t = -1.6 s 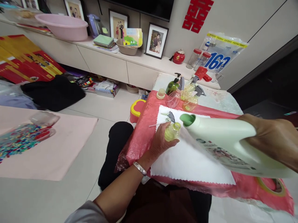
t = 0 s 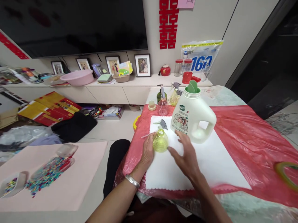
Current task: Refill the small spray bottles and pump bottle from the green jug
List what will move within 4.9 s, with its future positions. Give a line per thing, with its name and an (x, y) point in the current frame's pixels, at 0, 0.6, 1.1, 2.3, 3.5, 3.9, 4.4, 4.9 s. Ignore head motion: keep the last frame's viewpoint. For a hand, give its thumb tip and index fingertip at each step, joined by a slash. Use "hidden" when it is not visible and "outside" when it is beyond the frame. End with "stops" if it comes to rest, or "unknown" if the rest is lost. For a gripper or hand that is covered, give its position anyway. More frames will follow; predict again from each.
yellow translucent spray bottle: (160, 141) (171, 146) (170, 145) (171, 145) (172, 147) stops
grey spray head with green trigger: (162, 125) (162, 125) (163, 126) (155, 110) (170, 129) (171, 131) (172, 132) (173, 136)
left hand: (152, 135)/(159, 134) (162, 131)/(164, 128) (161, 131)/(164, 127) (160, 116)/(154, 111) (178, 139)/(170, 130) (177, 140)/(170, 132) (180, 142)/(171, 132) (179, 144)/(171, 132)
right hand: (171, 147)/(176, 132) (167, 151)/(173, 132) (167, 152)/(171, 134) stops

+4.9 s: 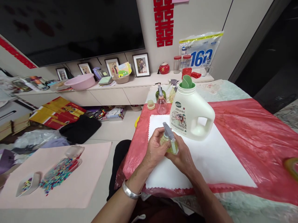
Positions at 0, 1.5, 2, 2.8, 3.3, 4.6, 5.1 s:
yellow translucent spray bottle: (170, 146) (171, 145) (171, 146) (171, 146) (172, 146) (229, 151) (237, 108)
grey spray head with green trigger: (169, 134) (166, 133) (165, 132) (166, 133) (166, 131) outside (256, 87)
left hand: (175, 141)/(167, 130) (170, 137)/(169, 133) (175, 138)/(169, 132) (171, 138)/(169, 131) (170, 139)/(168, 130) (166, 146)/(166, 136) (160, 135)/(160, 129)
right hand: (165, 150)/(168, 132) (166, 151)/(170, 132) (166, 151)/(170, 131) (166, 151)/(170, 132) (166, 151)/(169, 133) (221, 157)/(240, 134) (226, 108)/(242, 99)

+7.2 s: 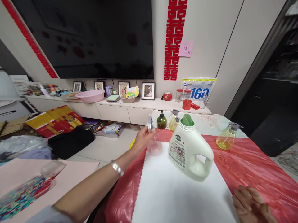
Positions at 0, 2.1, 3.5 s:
grey spray head with pink trigger: hidden (157, 168) (172, 192)
right hand: (260, 197)/(248, 189) (151, 170)/(156, 155) (207, 162)/(216, 152)

